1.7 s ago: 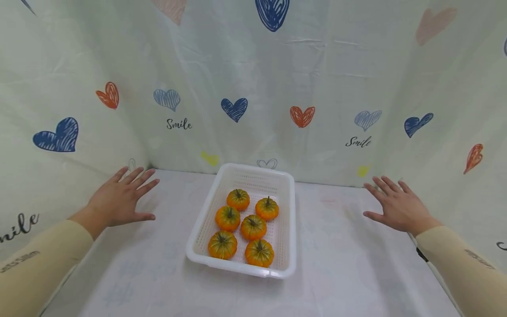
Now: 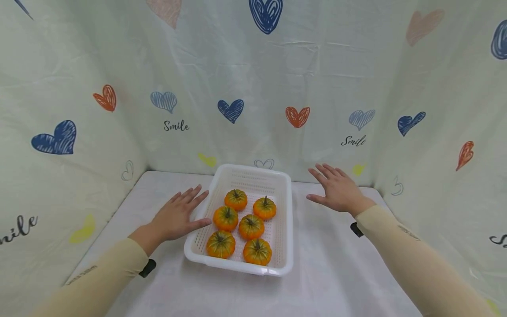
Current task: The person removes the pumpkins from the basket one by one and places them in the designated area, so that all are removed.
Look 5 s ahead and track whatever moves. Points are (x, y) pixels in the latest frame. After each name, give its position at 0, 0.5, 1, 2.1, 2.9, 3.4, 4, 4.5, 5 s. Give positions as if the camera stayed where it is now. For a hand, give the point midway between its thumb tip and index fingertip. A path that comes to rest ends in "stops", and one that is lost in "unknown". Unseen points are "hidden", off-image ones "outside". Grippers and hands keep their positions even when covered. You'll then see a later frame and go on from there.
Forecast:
right hand: (308, 185) (291, 181) (269, 177) (235, 177) (233, 192) (233, 199) (233, 200) (231, 200) (233, 196)

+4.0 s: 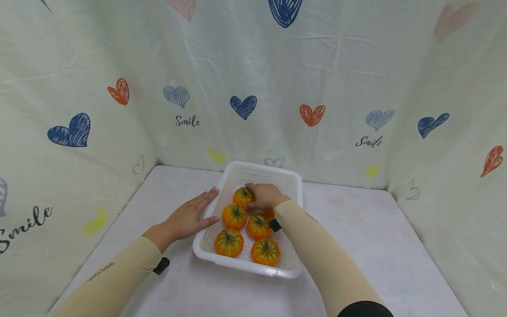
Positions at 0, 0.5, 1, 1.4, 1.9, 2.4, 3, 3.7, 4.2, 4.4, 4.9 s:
small orange pumpkin: (244, 197) (244, 197) (246, 193) (251, 185) (265, 175) (300, 165) (324, 182) (315, 197) stops
right hand: (242, 198) (240, 197) (242, 194) (246, 185) (259, 175) (297, 164) (323, 180) (315, 196) stops

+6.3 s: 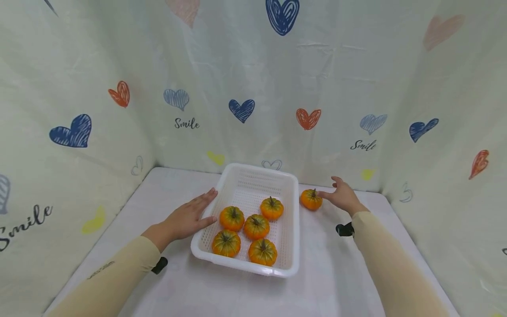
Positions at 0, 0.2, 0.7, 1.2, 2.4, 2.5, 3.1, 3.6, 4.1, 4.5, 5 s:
small orange pumpkin: (272, 209) (272, 209) (272, 209) (272, 209) (251, 206) (251, 206) (250, 206) (250, 206) (249, 206) (250, 204) (252, 195)
right hand: (324, 186) (316, 176) (281, 168) (257, 180) (246, 191) (247, 193) (245, 202) (245, 205) (244, 205) (244, 204) (247, 195)

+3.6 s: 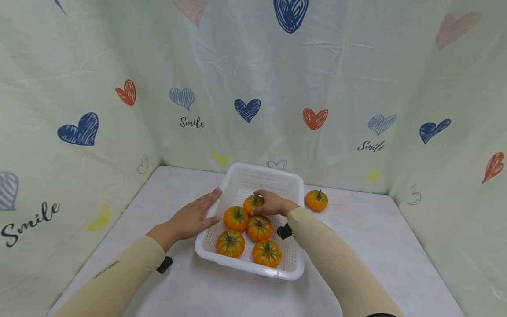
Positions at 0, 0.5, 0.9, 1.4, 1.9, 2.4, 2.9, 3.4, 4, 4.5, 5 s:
small orange pumpkin: (254, 206) (254, 206) (255, 204) (257, 195) (264, 184) (292, 172) (316, 175) (326, 182) (340, 190) (344, 198) (342, 205)
right hand: (250, 205) (249, 205) (248, 204) (252, 195) (259, 182) (287, 170) (311, 173) (324, 179) (338, 187) (343, 196) (340, 203)

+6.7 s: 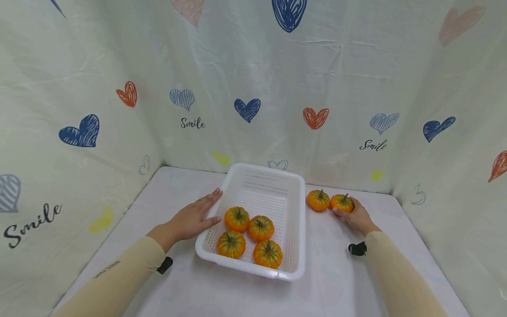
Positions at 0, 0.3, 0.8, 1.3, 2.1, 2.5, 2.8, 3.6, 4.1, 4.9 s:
right hand: (343, 205) (344, 205) (345, 206) (348, 207) (349, 178) (314, 163) (274, 164) (238, 190) (235, 206) (234, 214)

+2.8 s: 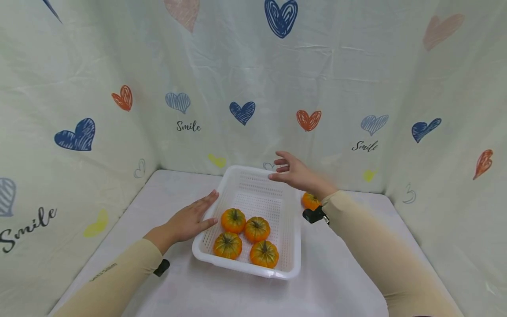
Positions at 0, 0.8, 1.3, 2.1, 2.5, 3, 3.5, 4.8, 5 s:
small orange pumpkin: (233, 221) (233, 221) (233, 221) (235, 218) (235, 218) (235, 219) (235, 217) (246, 192) (247, 191)
right hand: (270, 165) (234, 192) (231, 207) (230, 216) (231, 217) (231, 219) (231, 216) (243, 192) (244, 190)

